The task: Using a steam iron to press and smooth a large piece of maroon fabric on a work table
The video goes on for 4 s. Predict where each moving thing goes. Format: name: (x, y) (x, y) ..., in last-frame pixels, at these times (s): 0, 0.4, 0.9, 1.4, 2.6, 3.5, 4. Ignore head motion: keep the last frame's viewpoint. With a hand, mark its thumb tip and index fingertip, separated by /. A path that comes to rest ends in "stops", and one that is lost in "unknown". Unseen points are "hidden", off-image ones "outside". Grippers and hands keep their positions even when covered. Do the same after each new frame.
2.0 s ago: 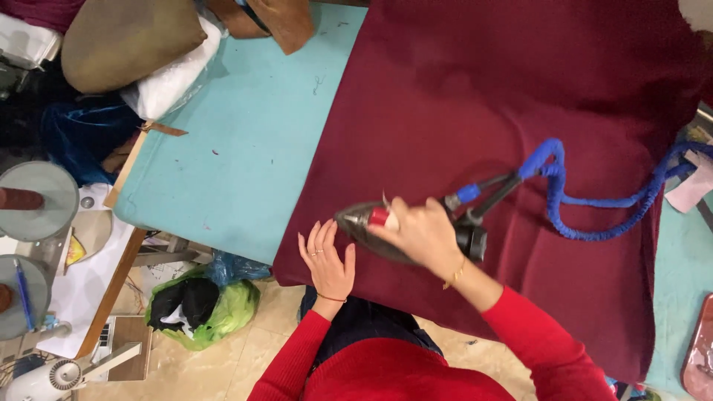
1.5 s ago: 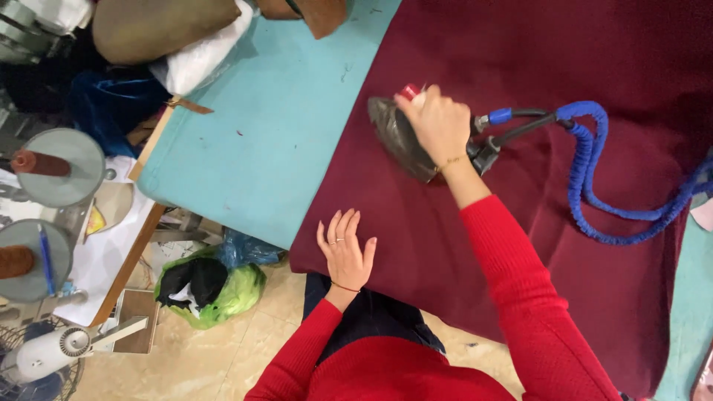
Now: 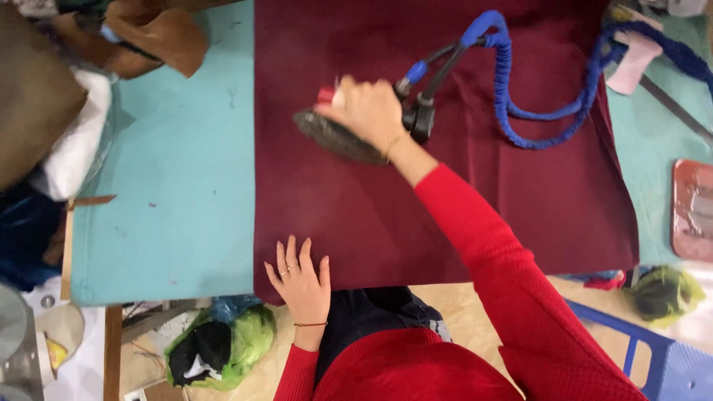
steam iron with blue hose: (359, 129) (408, 259) (417, 148) (432, 228) outside outside outside
large maroon fabric: (435, 128) (435, 128) (435, 128) (435, 128) (435, 128) (442, 145) (448, 202)
left hand: (323, 255)/(307, 240) (327, 241)/(318, 229) (356, 256)/(345, 241) (371, 253)/(354, 239) (434, 252)/(407, 229) (236, 206)/(234, 214) (230, 338)/(230, 345)
right hand: (315, 111)/(349, 94) (368, 274)/(402, 249) (383, 139)/(412, 119) (419, 233)/(417, 215) outside (643, 179)/(642, 189) (638, 308)/(634, 300)

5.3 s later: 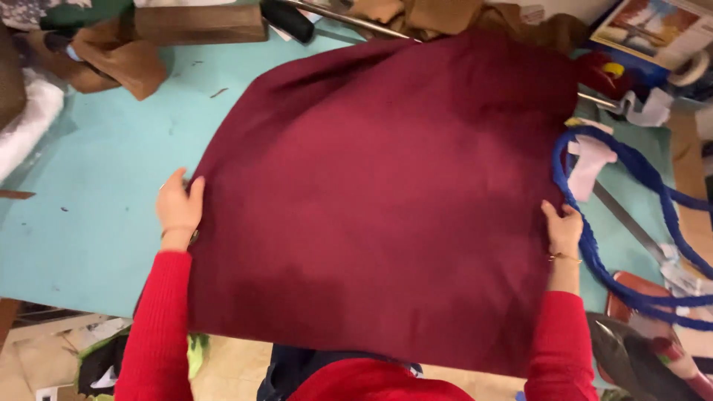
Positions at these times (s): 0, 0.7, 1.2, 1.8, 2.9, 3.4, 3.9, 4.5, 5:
steam iron with blue hose: (646, 359) (646, 359) (646, 359) (646, 359) (646, 359) (646, 359) (622, 375) (508, 345) (526, 230)
large maroon fabric: (384, 206) (407, 175) (382, 164) (377, 163) (380, 199) stops
left hand: (201, 178)/(184, 170) (310, 77)/(290, 87) (229, 31)/(220, 32) (295, 155)/(281, 124) (357, 309)/(345, 273) (416, 312)/(404, 282) (425, 340)/(431, 316) (361, 301)/(335, 269) (361, 301)/(335, 270)
right hand: (542, 200)/(564, 204) (557, 159)/(567, 174) (564, 149)/(569, 145) (527, 185)/(554, 169) (455, 258)/(466, 237) (648, 350)/(692, 328) (639, 369)/(656, 376) (475, 346)/(502, 326) (505, 209)/(541, 208)

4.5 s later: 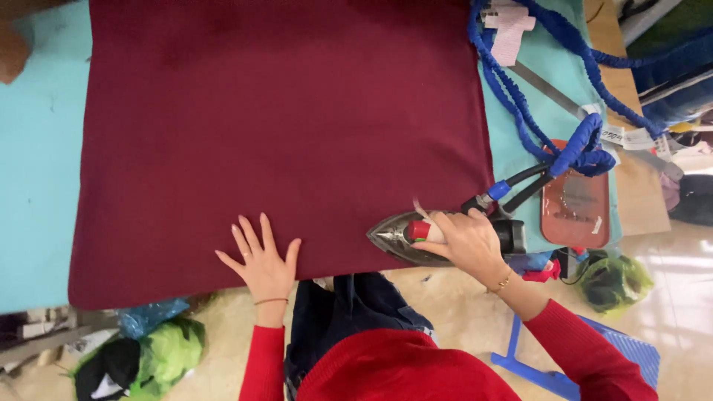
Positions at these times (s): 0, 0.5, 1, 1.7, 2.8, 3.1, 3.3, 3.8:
steam iron with blue hose: (440, 237) (441, 126) (438, 171) (447, 143) (412, 192) (403, 199) (389, 149) (390, 102)
left hand: (298, 238)/(263, 214) (297, 238)/(261, 214) (296, 238)/(261, 215) (388, 239)/(378, 204) (268, 225)/(233, 213) (250, 219)/(215, 202) stops
right hand: (408, 246)/(429, 220) (415, 109)/(449, 98) (410, 155)/(446, 150) (419, 124)/(454, 123) (415, 188)/(428, 172) (384, 197)/(390, 157) (354, 135)/(386, 115) (354, 68)/(393, 63)

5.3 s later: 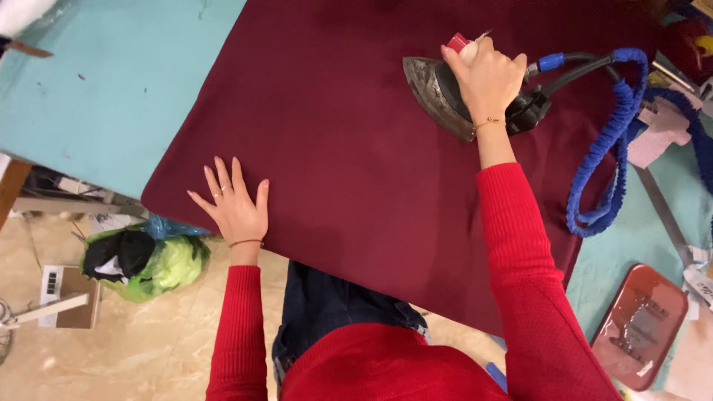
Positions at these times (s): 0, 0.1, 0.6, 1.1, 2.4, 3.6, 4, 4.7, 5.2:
steam iron with blue hose: (468, 98) (463, 105) (405, 240) (395, 133) (315, 124) (282, 191) (280, 121) (246, 155) (272, 86)
left hand: (266, 180)/(234, 158) (266, 179)/(234, 158) (259, 175)/(238, 168) (250, 162)/(232, 153) (203, 154)/(193, 157) (183, 148)/(174, 131) (189, 141)/(187, 126) (199, 153)/(199, 142) (199, 159)/(198, 148)
right hand: (442, 46)/(480, 57) (438, 60)/(478, 64) (370, 244)/(407, 236) (360, 102)/(402, 110) (273, 105)/(317, 106) (230, 187)/(269, 146) (228, 89)/(284, 70) (202, 132)/(255, 108) (242, 52)/(281, 64)

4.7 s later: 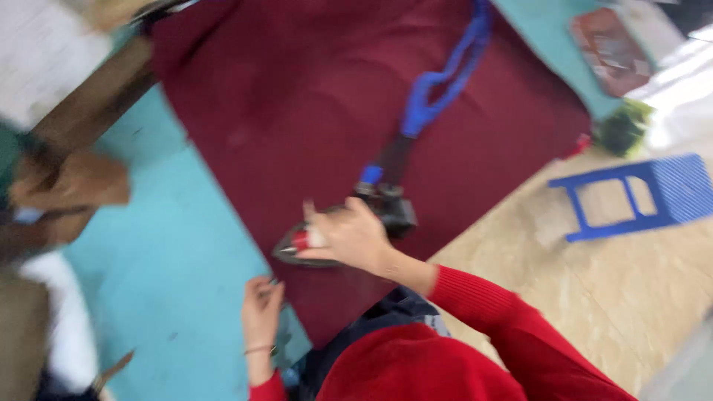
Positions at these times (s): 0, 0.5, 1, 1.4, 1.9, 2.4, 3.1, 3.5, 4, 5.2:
steam iron with blue hose: (340, 234) (297, 181) (263, 133) (314, 225) (318, 206) (277, 135) (393, 236) (336, 111) (325, 89) (313, 114)
left hand: (280, 287)/(269, 282) (292, 286)/(281, 283) (285, 284)/(280, 280) (278, 287)/(280, 282) (284, 270)/(279, 266) (338, 281)/(327, 270) (343, 286)/(334, 270) (379, 265)/(351, 234) (389, 260)/(355, 239) (376, 254)/(338, 247)
right hand: (300, 257)/(308, 204) (254, 186)/(284, 162) (206, 123)/(241, 100) (280, 242)/(307, 214) (280, 218)/(311, 198) (227, 129)/(254, 101) (358, 250)/(385, 226) (294, 112)/(322, 89) (275, 85)/(308, 65) (267, 131)/(275, 85)

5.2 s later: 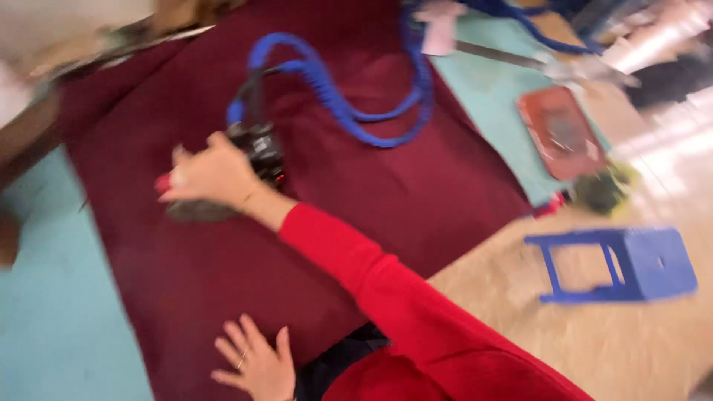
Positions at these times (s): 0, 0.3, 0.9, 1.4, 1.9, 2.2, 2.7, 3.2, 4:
steam iron with blue hose: (221, 182) (252, 231) (249, 229) (216, 178) (308, 334) (318, 292) (274, 154) (272, 233) (247, 154)
right hand: (160, 201)/(178, 153) (196, 264)/(202, 203) (194, 255)/(209, 199) (156, 180)/(178, 134) (268, 367)/(288, 321) (283, 305)/(319, 289) (228, 144)/(262, 128) (231, 241)/(265, 218) (195, 142)/(229, 125)

